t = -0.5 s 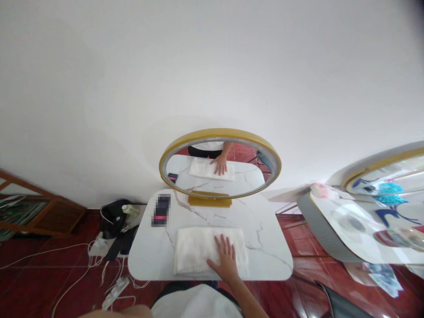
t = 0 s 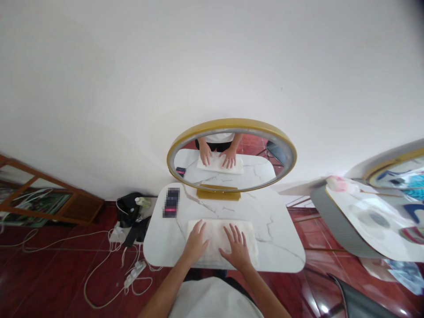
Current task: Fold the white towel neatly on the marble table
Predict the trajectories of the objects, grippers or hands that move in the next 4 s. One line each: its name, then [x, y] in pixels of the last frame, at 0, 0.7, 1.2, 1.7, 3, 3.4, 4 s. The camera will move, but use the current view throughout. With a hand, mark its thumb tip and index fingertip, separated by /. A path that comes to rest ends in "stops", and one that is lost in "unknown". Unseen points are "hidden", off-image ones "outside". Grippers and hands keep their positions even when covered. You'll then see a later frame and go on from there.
white towel: [220, 244] [220, 244] [221, 244] [213, 236] [222, 227] [221, 250] [220, 227]
right hand: [222, 248]/[226, 228] [223, 254]/[229, 232] [223, 254]/[228, 233] [223, 253]/[228, 233] [224, 235]/[230, 217] [229, 268]/[230, 242] [226, 234]/[226, 217]

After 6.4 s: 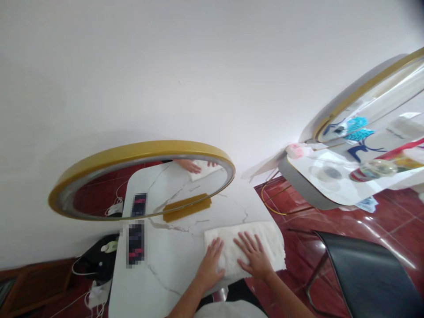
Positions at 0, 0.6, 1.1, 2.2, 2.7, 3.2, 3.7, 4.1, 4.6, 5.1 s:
white towel: [244, 251] [246, 206] [247, 197] [212, 265] [195, 269] [194, 237] [204, 272] [195, 242] [199, 247] [213, 234]
left hand: [222, 271]/[223, 243] [231, 219]/[228, 201] [230, 210]/[225, 193] [188, 286]/[189, 260] [177, 282]/[175, 260] [179, 249]/[177, 232] [186, 291]/[184, 264] [181, 253]/[178, 237] [180, 261]/[181, 243] [175, 239]/[172, 223]
right hand: [240, 259]/[236, 240] [240, 209]/[237, 196] [237, 201]/[234, 188] [207, 273]/[203, 253] [194, 279]/[188, 258] [193, 246]/[186, 230] [204, 288]/[196, 264] [196, 249]/[188, 234] [190, 254]/[196, 231] [209, 240]/[205, 225]

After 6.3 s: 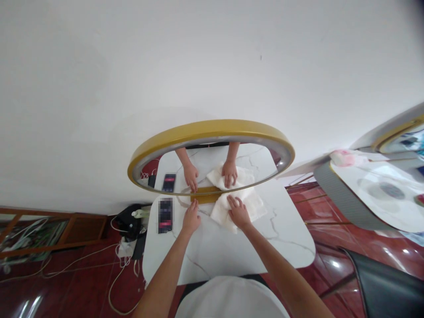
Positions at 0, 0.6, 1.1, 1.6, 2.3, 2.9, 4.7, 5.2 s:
white towel: [237, 208] [216, 214] [217, 214] [200, 219] [198, 223] [199, 224] [226, 244] [225, 244]
left hand: [196, 217]/[197, 201] [195, 215]/[199, 200] [196, 215]/[198, 201] [197, 220]/[194, 208] [197, 212]/[202, 198] [203, 209]/[203, 197] unknown
right hand: [231, 211]/[227, 198] [207, 216]/[203, 201] [210, 216]/[207, 201] [202, 214]/[201, 203] [219, 213]/[217, 200] [219, 214]/[217, 201] [226, 249]/[225, 229] [227, 247]/[224, 230]

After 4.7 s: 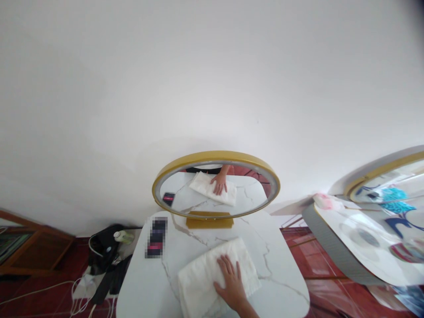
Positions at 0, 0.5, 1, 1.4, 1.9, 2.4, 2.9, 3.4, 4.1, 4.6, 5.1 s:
white towel: [217, 278] [217, 278] [219, 271] [222, 266] [251, 187] [224, 173] [227, 164] [230, 162] [250, 170] [271, 188] [264, 207]

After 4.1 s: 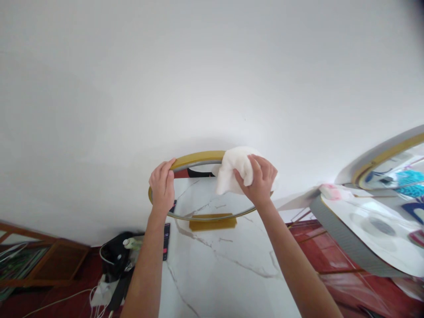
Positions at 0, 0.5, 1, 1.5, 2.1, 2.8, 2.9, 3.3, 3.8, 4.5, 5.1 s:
white towel: [238, 170] [265, 186] [263, 205] [274, 192] [264, 211] [261, 214] [265, 209] [249, 238] [232, 234] [217, 235] [185, 239]
left hand: [171, 172]/[175, 160] [171, 172]/[173, 160] [179, 172]/[176, 159] [267, 183]/[278, 169] [268, 183]/[276, 171] [268, 183]/[275, 171] [268, 184]/[275, 171] [259, 207]/[271, 196] [189, 230]/[187, 224] [184, 226]/[184, 219] [168, 222]/[168, 213]
right hand: [238, 172]/[249, 157] [265, 188]/[282, 179] [266, 204]/[276, 199] [266, 198]/[278, 191] [256, 212]/[258, 204] [252, 215]/[253, 205] [252, 211]/[256, 202] [242, 231]/[243, 220] [238, 224]/[243, 217] [226, 224]/[230, 219] [191, 225]/[198, 215]

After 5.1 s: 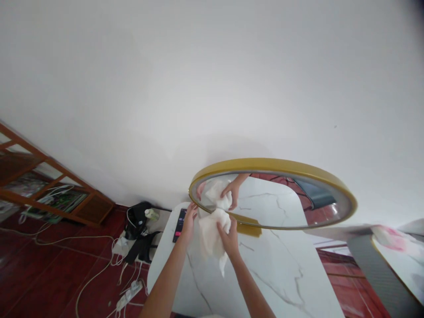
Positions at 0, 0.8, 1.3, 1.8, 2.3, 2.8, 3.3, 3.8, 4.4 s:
white towel: [213, 233] [221, 220] [219, 204] [223, 206] [223, 203] [229, 227] [227, 270] [236, 272] [225, 270]
left hand: [198, 211]/[197, 201] [187, 202]/[192, 194] [185, 201]/[191, 194] [185, 193]/[189, 181] [185, 191]/[191, 181] [185, 191]/[191, 181] [207, 243]/[206, 238] [213, 249]/[213, 245] [200, 268]/[194, 267]
right hand: [221, 222]/[229, 214] [203, 216]/[194, 206] [211, 200]/[201, 185] [215, 203]/[205, 188] [218, 199]/[211, 184] [216, 218]/[207, 204] [239, 250]/[238, 244] [259, 271]/[262, 260] [254, 281]/[261, 296]

